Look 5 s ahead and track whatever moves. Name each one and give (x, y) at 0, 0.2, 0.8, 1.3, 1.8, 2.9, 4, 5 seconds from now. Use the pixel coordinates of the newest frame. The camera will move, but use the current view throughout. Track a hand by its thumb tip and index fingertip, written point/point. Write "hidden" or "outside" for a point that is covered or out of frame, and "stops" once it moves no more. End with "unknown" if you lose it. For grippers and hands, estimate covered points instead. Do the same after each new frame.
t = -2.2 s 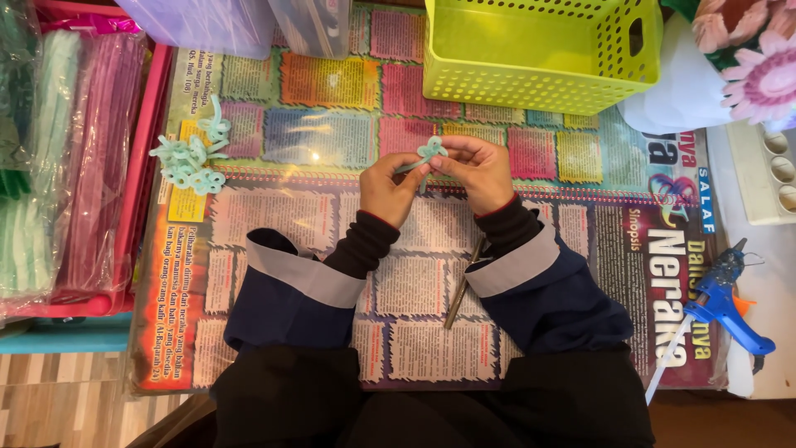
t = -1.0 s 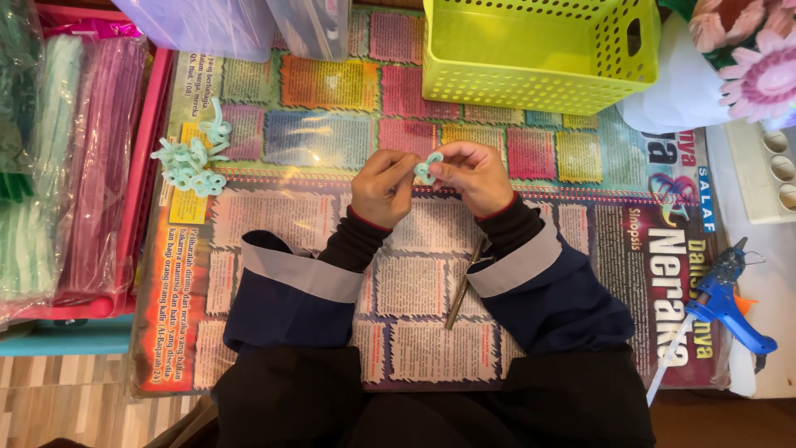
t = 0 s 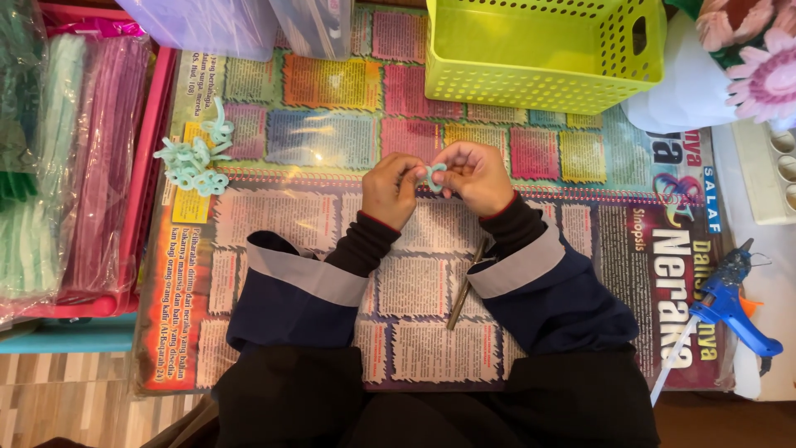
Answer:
mint green pipe cleaner flower: (434, 177) (433, 176) (430, 171) (426, 166) (426, 154) (425, 157) (424, 156) (424, 163)
left hand: (419, 169)/(419, 168) (421, 169)/(418, 169) (425, 162)/(420, 162) (418, 159)/(418, 159) (415, 159)/(412, 141) (415, 163)/(397, 144) (423, 173)/(424, 155) (407, 166)/(412, 165)
right hand: (434, 175)/(434, 168) (436, 173)/(437, 160) (437, 169)/(438, 164) (431, 173)/(432, 160) (435, 166)/(437, 143) (430, 167)/(432, 149) (439, 161)/(439, 152) (432, 169)/(431, 170)

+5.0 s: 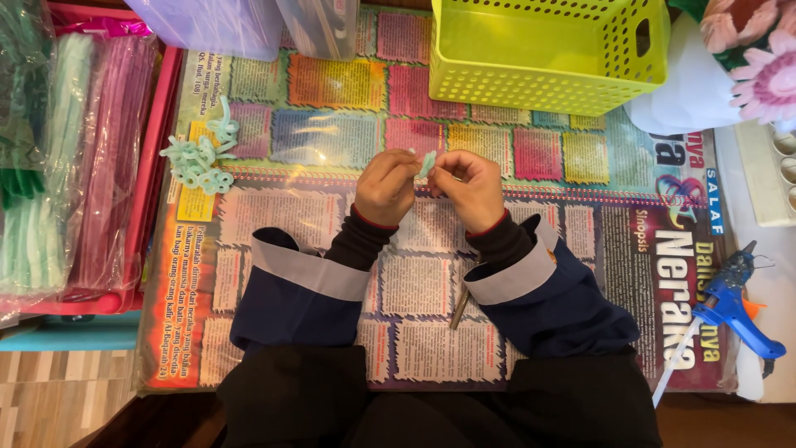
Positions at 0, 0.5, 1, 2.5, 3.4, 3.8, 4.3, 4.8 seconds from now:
mint green pipe cleaner flower: (427, 164) (429, 168) (425, 162) (425, 163) (424, 168) (428, 180) (445, 163) (442, 168)
left hand: (410, 167)/(415, 166) (411, 171)/(420, 160) (429, 168)/(428, 160) (418, 158)/(422, 157) (419, 166)/(427, 165) (426, 174)/(430, 175) (420, 153)/(437, 142) (434, 164)/(433, 156)
right hand: (434, 171)/(432, 171) (435, 171)/(440, 166) (433, 167)/(438, 164) (439, 168)/(429, 150) (435, 173)/(432, 166) (437, 178)/(434, 174) (450, 159)/(448, 159) (448, 164)/(439, 163)

